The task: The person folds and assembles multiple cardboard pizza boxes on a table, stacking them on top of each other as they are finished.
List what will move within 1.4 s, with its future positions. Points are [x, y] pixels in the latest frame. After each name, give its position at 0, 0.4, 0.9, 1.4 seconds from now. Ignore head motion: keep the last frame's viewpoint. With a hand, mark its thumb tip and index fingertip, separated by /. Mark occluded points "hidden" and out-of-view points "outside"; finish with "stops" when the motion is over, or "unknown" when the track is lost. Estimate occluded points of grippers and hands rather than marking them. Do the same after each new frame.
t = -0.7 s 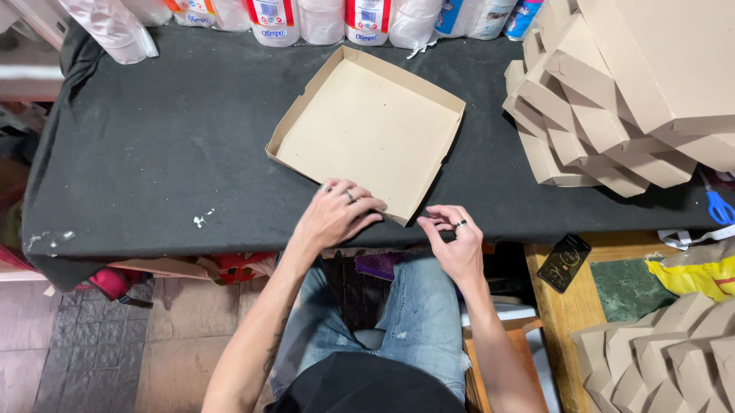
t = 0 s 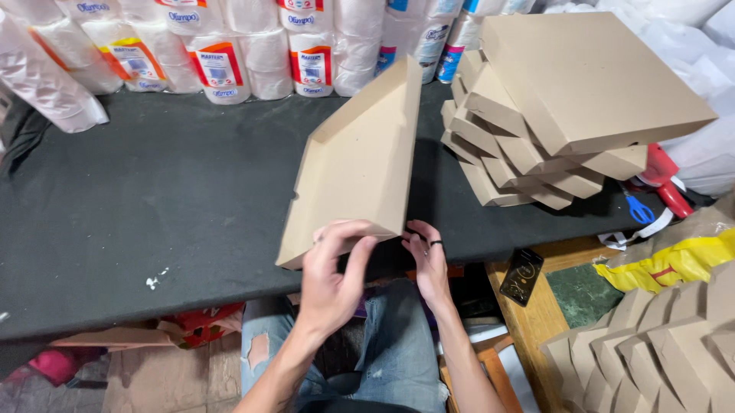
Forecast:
brown cardboard pizza box: [354, 166] [369, 156] [583, 63] [619, 41]
left hand: [378, 244]/[386, 239] [290, 311]/[220, 276] [444, 136]/[431, 87] [512, 64]/[514, 28]
right hand: [420, 233]/[421, 221] [454, 236]/[440, 227] [709, 153]/[706, 126] [704, 100]/[726, 83]

